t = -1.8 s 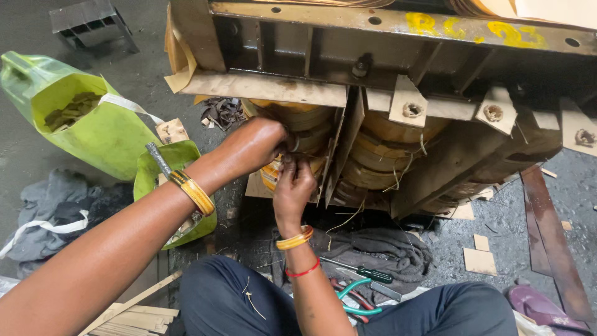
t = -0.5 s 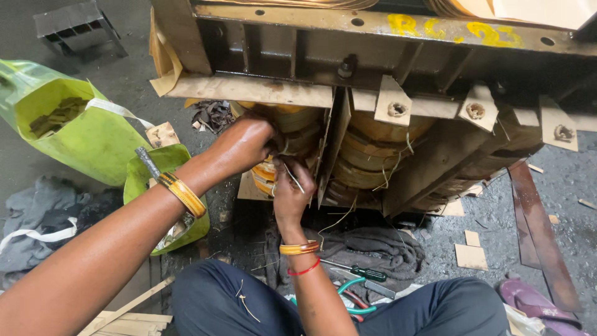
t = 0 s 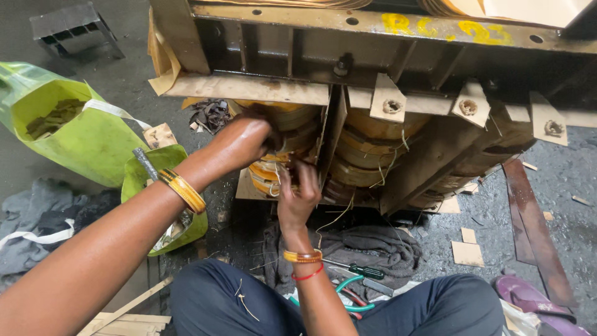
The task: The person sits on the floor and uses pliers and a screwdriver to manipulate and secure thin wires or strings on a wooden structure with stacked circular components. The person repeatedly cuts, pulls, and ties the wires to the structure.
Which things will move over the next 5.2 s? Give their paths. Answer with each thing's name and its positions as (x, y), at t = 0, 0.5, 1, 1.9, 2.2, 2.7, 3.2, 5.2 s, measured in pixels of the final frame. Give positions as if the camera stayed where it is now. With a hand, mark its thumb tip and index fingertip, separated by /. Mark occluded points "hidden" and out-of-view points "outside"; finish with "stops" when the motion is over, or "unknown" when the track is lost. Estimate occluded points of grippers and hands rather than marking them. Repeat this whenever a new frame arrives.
teal-handled cutting pliers: (349, 292) (349, 292) (349, 292) (349, 292) (349, 292) hidden hidden (335, 276)
white-sleeved twisted lead wire: (279, 172) (277, 179) (282, 157) (272, 164) (272, 172) (276, 172) (274, 164) (283, 145)
left hand: (261, 148)/(268, 141) (262, 147)/(261, 140) stops
right hand: (283, 171)/(293, 163) (285, 167)/(278, 171) (275, 162)/(268, 165) (273, 165)/(278, 159) (282, 166)/(277, 167) (279, 165)/(279, 160) (269, 162)/(271, 157) (351, 294)/(351, 273)

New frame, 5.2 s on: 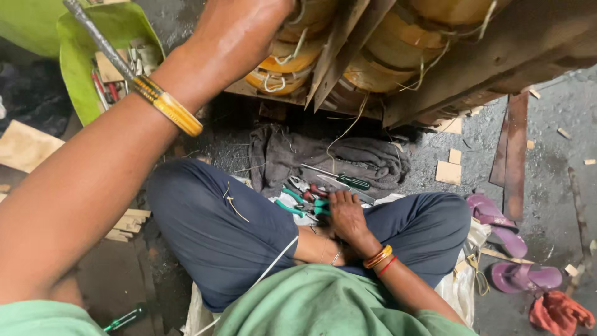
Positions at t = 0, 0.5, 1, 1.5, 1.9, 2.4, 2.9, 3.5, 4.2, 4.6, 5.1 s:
teal-handled cutting pliers: (320, 205) (275, 80) (277, 71) (292, 180) (329, 182) (287, 197) stops
flat metal knife blade: (353, 191) (353, 191) (353, 191) (353, 191) hidden hidden hidden hidden (351, 148) (327, 115) (343, 93)
thin copper lead wire: (345, 133) (345, 133) (345, 133) (345, 133) (345, 133) (340, 123) (336, 113) (325, 111) (328, 112) (325, 112) (326, 117)
right hand: (328, 217)/(332, 198) (259, 108)/(251, 95) (258, 81)/(251, 88) (287, 188)/(289, 194) (325, 194)/(337, 190) (337, 197)/(340, 185) (345, 190)/(346, 181) (330, 195)/(330, 187) (358, 154)/(360, 148) (326, 109)/(332, 112) (334, 98)/(343, 104)

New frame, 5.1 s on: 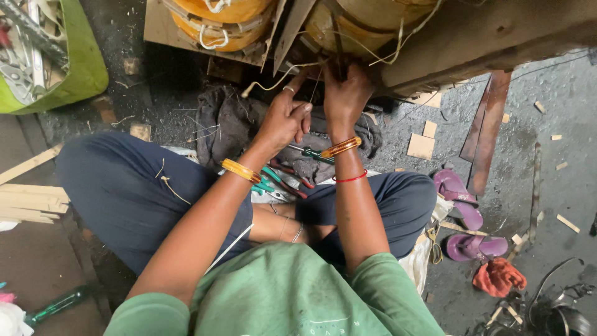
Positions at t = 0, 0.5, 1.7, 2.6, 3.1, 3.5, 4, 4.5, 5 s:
flat metal knife blade: (338, 47) (338, 100) hidden hidden hidden hidden hidden hidden (331, 170)
long white sleeving tube: (230, 245) (230, 245) (230, 245) (230, 245) (230, 245) (230, 245) (230, 245) (253, 239) (232, 204)
thin copper lead wire: (314, 88) (319, 87) (316, 76) (319, 81) (320, 88) (321, 82) (318, 89) stops
left hand: (310, 108)/(308, 81) (312, 109)/(320, 76) (301, 104)/(310, 90) (316, 79)/(321, 86) (282, 107)/(282, 111) (313, 91)/(322, 102) (296, 144)/(299, 150) (252, 241)/(258, 226) (243, 180)/(245, 154)
right hand: (325, 65)/(335, 72) (337, 109)/(337, 103) (336, 104)/(332, 94) (345, 170)/(342, 163) (333, 168)/(328, 158) (330, 167)/(329, 162) (331, 167)/(330, 160) (317, 160)/(322, 143) (274, 175)/(282, 163)

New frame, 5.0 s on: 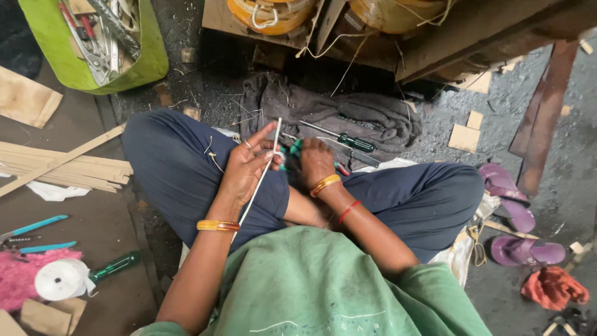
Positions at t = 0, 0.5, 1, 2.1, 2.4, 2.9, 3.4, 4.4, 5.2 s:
teal-handled cutting pliers: (293, 149) (313, 163) (317, 161) (323, 164) (322, 173) (315, 187) (319, 172) (289, 164) (289, 164)
long white sleeving tube: (261, 177) (275, 172) (276, 175) (274, 181) (263, 178) (259, 185) (255, 221) stops
short white sleeve piece: hidden hidden hidden hidden hidden hidden (280, 171) (331, 125) (324, 119)
short white sleeve piece: hidden hidden hidden hidden hidden hidden (296, 122) (306, 96) (311, 103)
left hand: (272, 156)/(275, 132) (281, 154)/(293, 133) (283, 157)/(297, 134) (285, 163)/(302, 141) (276, 152)/(289, 123) (279, 152)/(292, 123) (286, 159)/(298, 140) (340, 58)/(337, 62) (342, 63)/(344, 68)
right hand: (302, 157)/(310, 146) (315, 179)/(316, 172) (309, 174)/(310, 160) (314, 176)/(311, 158) (314, 181)/(307, 167) (298, 200)/(293, 184) (308, 169)/(307, 149) (331, 119)/(336, 100) (327, 115)/(326, 105)

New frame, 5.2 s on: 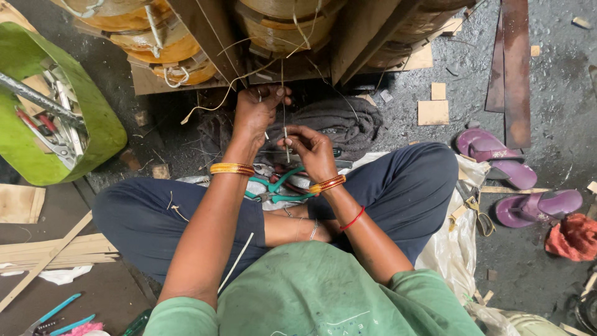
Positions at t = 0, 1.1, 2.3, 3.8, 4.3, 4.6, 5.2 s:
short white sleeve piece: (286, 145) (286, 139) (290, 117) (288, 87) (289, 89) (281, 80) (281, 80)
short white sleeve piece: (266, 135) (266, 133) (270, 133) (273, 131) (273, 145) (286, 117) (292, 150)
thin copper lead wire: (283, 93) (288, 88) (292, 83) (292, 79) (293, 92) (280, 105) (280, 105)
left hand: (282, 89)/(287, 92) (286, 90)/(284, 92) (290, 88)/(294, 94) (290, 88)/(291, 88) (286, 93)/(296, 96) (282, 69)/(283, 71) (275, 110)/(296, 101)
right hand: (288, 140)/(285, 131) (286, 130)/(285, 125) (291, 103)/(284, 111) (294, 114)/(295, 126) (294, 116)/(297, 128) (284, 126)/(287, 136) (297, 141)/(296, 137)

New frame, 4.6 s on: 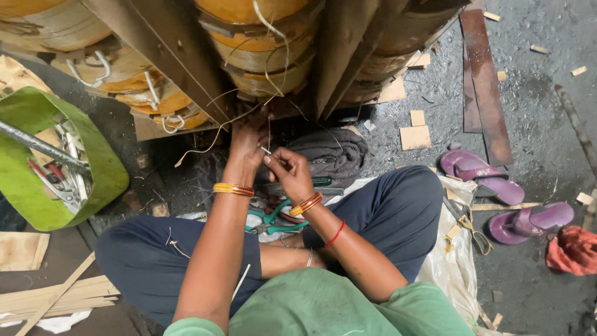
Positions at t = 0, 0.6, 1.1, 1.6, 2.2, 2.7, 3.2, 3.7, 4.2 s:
short white sleeve piece: (267, 151) (276, 180) (301, 161) (287, 153) (283, 153) (283, 148) (281, 142) (283, 142) (281, 137)
left hand: (261, 111)/(262, 112) (258, 145)/(277, 136) (277, 117)/(281, 114) (275, 120)/(277, 119) (276, 120)/(276, 121) (275, 120)/(275, 117) (277, 119)/(274, 118) (275, 118)/(279, 121) (272, 114)/(280, 121)
right hand: (265, 159)/(269, 168) (280, 172)/(279, 168) (300, 168)/(303, 159) (285, 150)/(286, 140) (280, 144)/(281, 135) (283, 129)/(292, 124) (281, 128)/(284, 125) (280, 127)/(277, 124) (279, 129)/(276, 130)

